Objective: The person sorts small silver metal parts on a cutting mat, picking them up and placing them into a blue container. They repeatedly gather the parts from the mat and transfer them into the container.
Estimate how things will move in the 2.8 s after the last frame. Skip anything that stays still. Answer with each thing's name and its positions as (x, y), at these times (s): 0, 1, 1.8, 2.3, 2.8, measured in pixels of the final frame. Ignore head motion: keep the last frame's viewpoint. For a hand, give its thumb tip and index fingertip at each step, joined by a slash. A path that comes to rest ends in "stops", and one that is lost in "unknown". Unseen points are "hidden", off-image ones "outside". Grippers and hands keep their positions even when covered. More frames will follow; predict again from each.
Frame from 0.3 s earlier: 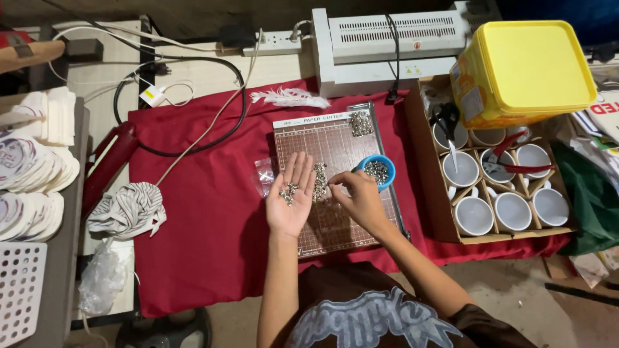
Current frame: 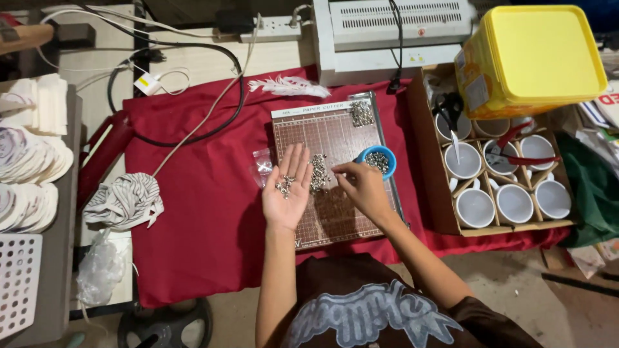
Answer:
handful of small silver metal parts: (284, 186) (294, 183) stops
left hand: (277, 166)/(291, 146) (285, 162)/(307, 145) (272, 164)/(313, 149) (264, 165)/(306, 146) (283, 165)/(311, 148)
right hand: (339, 177)/(335, 169) (331, 174)/(332, 169) (314, 184)/(318, 178) (305, 191)/(304, 181) (309, 191)/(312, 182)

